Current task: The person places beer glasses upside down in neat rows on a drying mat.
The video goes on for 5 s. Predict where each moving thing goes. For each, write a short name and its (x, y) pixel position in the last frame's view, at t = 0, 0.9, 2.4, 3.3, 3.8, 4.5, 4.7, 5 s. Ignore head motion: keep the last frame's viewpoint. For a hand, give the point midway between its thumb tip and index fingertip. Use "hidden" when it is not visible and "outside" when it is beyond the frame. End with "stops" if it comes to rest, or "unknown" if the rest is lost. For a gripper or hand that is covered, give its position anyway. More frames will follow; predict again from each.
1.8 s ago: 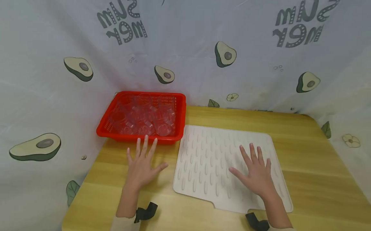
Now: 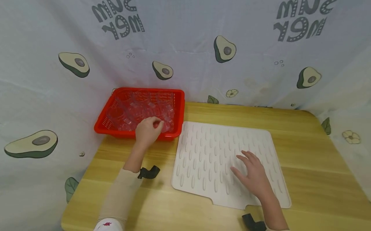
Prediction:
clear beer glass with handle: (160, 117) (160, 116) (162, 103) (181, 102) (193, 108) (205, 120) (208, 122) (212, 124)
left hand: (167, 123) (175, 123) (167, 108) (180, 113) (187, 118) (197, 128) (199, 130) (203, 133)

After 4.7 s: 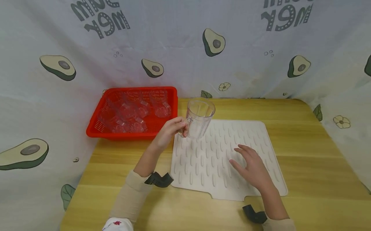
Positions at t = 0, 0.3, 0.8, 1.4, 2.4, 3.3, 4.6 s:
clear beer glass with handle: (199, 119) (204, 120) (210, 126) (214, 132) (218, 136) (221, 141) (223, 140)
left hand: (191, 127) (196, 130) (201, 136) (205, 141) (208, 146) (209, 152) (210, 151)
right hand: (240, 158) (240, 156) (239, 154) (238, 148) (229, 146) (234, 129) (235, 125)

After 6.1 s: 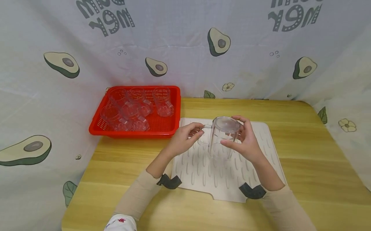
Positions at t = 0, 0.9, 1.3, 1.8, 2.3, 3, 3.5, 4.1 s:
clear beer glass with handle: (224, 137) (226, 138) (229, 136) (236, 133) (242, 131) (247, 127) (251, 124) (255, 124)
left hand: (211, 131) (214, 132) (217, 131) (225, 128) (233, 125) (238, 120) (240, 117) (244, 119)
right hand: (235, 129) (237, 133) (240, 131) (247, 129) (254, 126) (259, 122) (263, 118) (267, 117)

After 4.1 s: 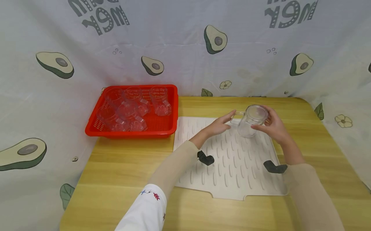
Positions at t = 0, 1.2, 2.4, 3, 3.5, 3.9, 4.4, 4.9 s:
clear beer glass with handle: (134, 118) (134, 118) (134, 118) (134, 118) (134, 118) (134, 118) (131, 113) (130, 111)
left hand: (242, 117) (240, 118) (198, 125) (161, 121) (143, 119) (145, 121) stops
right hand: (265, 115) (266, 114) (277, 123) (272, 137) (267, 150) (265, 157) (260, 162) (260, 163)

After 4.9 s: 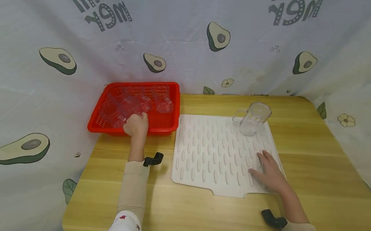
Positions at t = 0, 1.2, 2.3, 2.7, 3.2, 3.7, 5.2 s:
clear beer glass with handle: (132, 107) (134, 107) (157, 102) (170, 101) (181, 102) (190, 106) (213, 120)
left hand: (148, 119) (140, 108) (152, 107) (161, 108) (170, 108) (180, 110) (202, 121)

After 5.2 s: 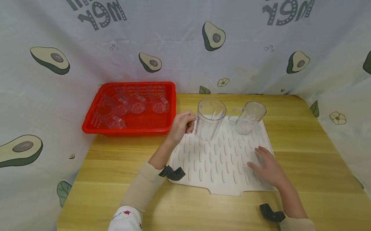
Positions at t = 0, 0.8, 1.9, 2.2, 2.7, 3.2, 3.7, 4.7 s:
clear beer glass with handle: (209, 119) (211, 124) (213, 123) (213, 124) (214, 126) (220, 130) (222, 137) (225, 140)
left hand: (199, 120) (200, 125) (202, 124) (203, 125) (204, 128) (210, 134) (213, 139) (215, 149)
right hand: (259, 157) (250, 143) (232, 134) (231, 134) (229, 137) (228, 134) (231, 128) (234, 125)

